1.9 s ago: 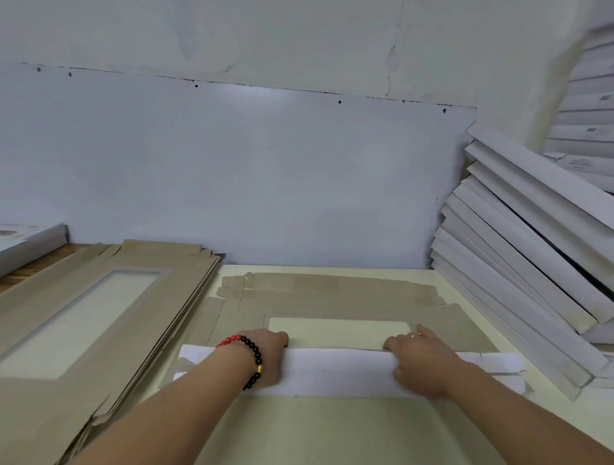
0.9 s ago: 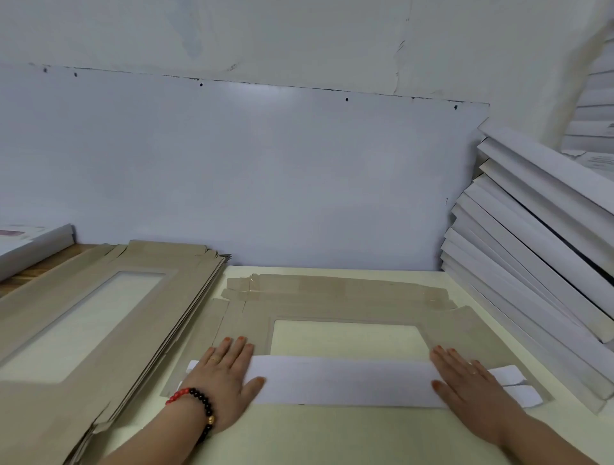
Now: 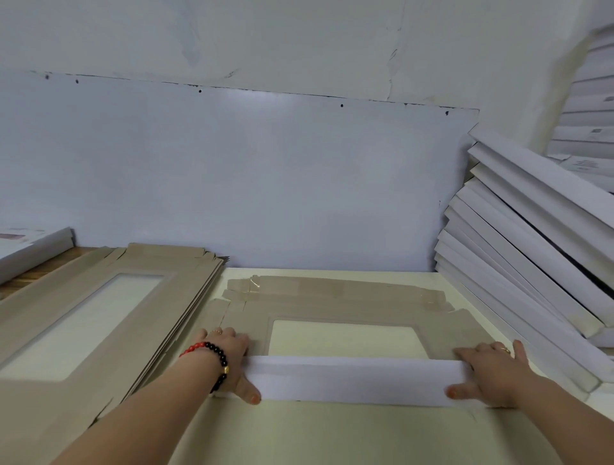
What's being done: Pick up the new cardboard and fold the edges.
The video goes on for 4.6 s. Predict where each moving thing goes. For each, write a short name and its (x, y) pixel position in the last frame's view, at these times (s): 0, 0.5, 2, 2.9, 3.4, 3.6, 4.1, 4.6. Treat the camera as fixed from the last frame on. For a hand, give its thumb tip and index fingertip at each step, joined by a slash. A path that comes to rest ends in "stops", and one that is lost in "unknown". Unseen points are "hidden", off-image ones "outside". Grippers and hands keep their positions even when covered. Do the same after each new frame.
cardboard box blank with window: (347, 339) (346, 333) (342, 353) (345, 345) stops
left hand: (259, 402)/(243, 356) (253, 380)/(245, 350) (310, 456)/(312, 426) (229, 389)/(212, 400) (283, 379)/(266, 371) (311, 380)/(311, 350) (235, 373)/(237, 342) (236, 408)/(239, 419)
right hand: (444, 387)/(453, 350) (439, 382)/(438, 321) (372, 437)/(357, 451) (440, 390)/(434, 383) (374, 387)/(380, 370) (318, 390)/(319, 361) (431, 393)/(437, 407) (452, 409)/(431, 390)

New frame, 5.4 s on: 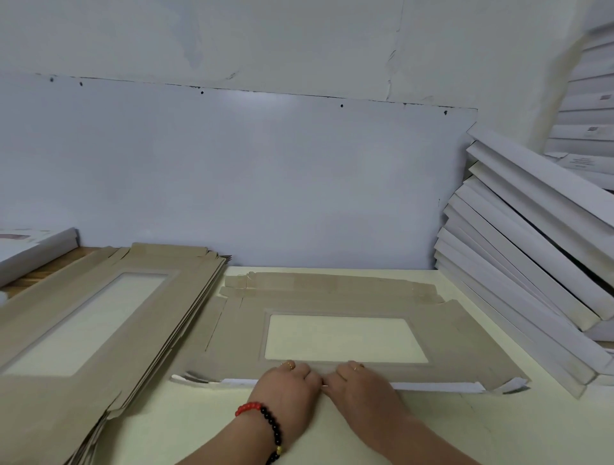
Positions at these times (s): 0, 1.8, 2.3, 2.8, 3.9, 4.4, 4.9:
cardboard box blank with window: (345, 338) (348, 340) hidden hidden (327, 351) (338, 347) (349, 344)
left hand: (300, 390)/(310, 378) (244, 363)/(239, 367) unknown
right hand: (327, 401)/(335, 401) (470, 393)/(466, 384) unknown

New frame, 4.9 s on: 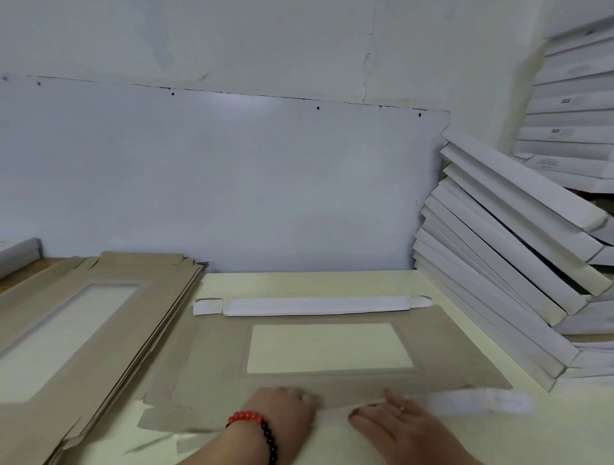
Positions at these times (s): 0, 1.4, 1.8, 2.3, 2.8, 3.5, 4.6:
left hand: (298, 415)/(304, 397) (315, 384)/(318, 343) (278, 380)/(274, 347) (259, 385)/(242, 348) (263, 400)/(238, 363) (268, 433)/(265, 406) (286, 387)/(267, 383)
right hand: (362, 429)/(343, 449) (317, 397)/(324, 351) (363, 378)/(360, 342) (417, 367)/(418, 344) (428, 360)/(409, 352) (377, 421)/(372, 387) (347, 381)/(338, 355)

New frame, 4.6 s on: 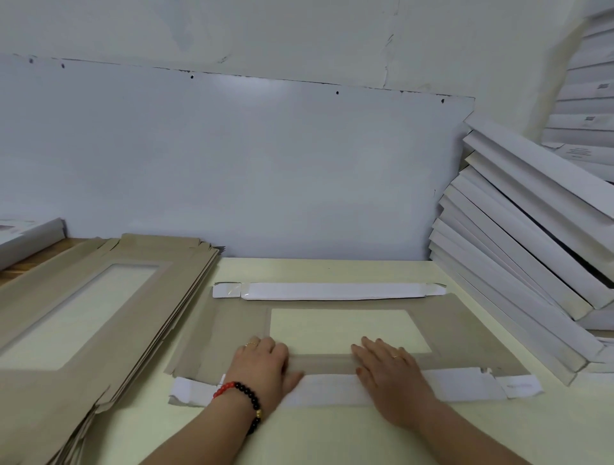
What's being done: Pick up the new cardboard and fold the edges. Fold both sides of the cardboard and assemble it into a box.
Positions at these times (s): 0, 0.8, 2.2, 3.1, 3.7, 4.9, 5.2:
cardboard box blank with window: (346, 334) (347, 334) (343, 331) (348, 337) (360, 330) (343, 318) (348, 318)
left hand: (301, 368)/(283, 363) (290, 406)/(277, 403) (270, 357)/(266, 326) (286, 403)/(297, 390) (351, 395)/(354, 389) (334, 445)/(302, 419) (311, 377)/(295, 382)
right hand: (362, 365)/(352, 341) (436, 397)/(431, 394) (428, 351)/(425, 324) (463, 396)/(469, 415) (359, 395)/(360, 400) (433, 399)/(404, 392) (418, 381)/(430, 385)

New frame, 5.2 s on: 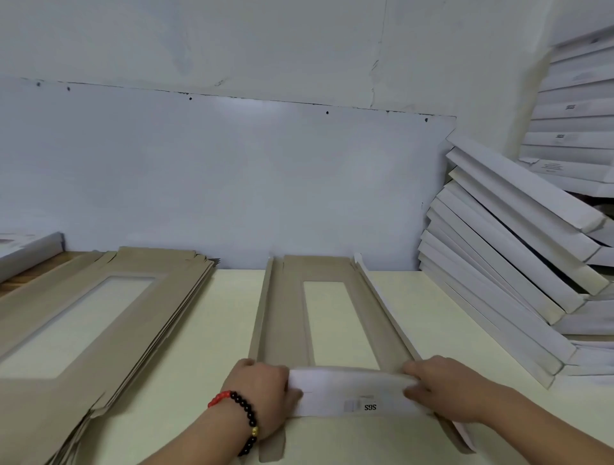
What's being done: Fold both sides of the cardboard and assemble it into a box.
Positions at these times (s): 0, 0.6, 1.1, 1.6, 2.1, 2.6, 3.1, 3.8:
left hand: (300, 382)/(285, 387) (344, 413)/(337, 382) (333, 408)/(290, 362) (326, 408)/(292, 329) (308, 400)/(292, 337) (305, 388)/(299, 382) (312, 392)/(309, 394) (317, 385)/(308, 348)
right hand: (402, 385)/(413, 388) (344, 438)/(328, 404) (380, 378)/(395, 343) (387, 384)/(401, 348) (395, 392)/(398, 334) (393, 397)/(383, 357) (394, 396)/(384, 381) (361, 392)/(359, 356)

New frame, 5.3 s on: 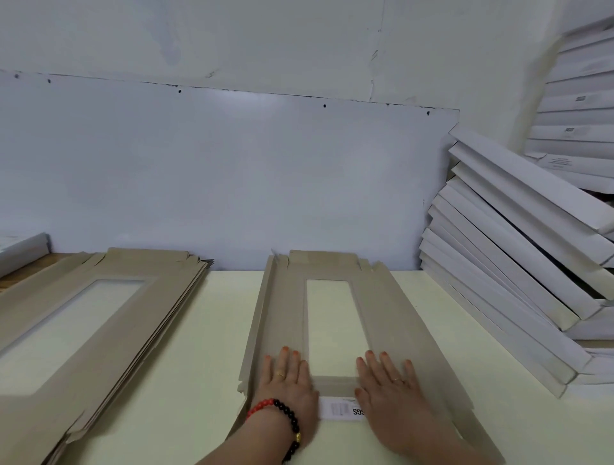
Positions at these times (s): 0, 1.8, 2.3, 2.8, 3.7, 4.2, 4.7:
cardboard box blank with window: (337, 326) (334, 339) (351, 355) (346, 343) (321, 335) (324, 342) (323, 341)
left hand: (310, 384)/(302, 351) (355, 437)/(340, 413) (269, 403)/(273, 404) (351, 410)/(358, 394) (344, 443)/(338, 419) (305, 427)/(310, 416) (332, 394)/(320, 378)

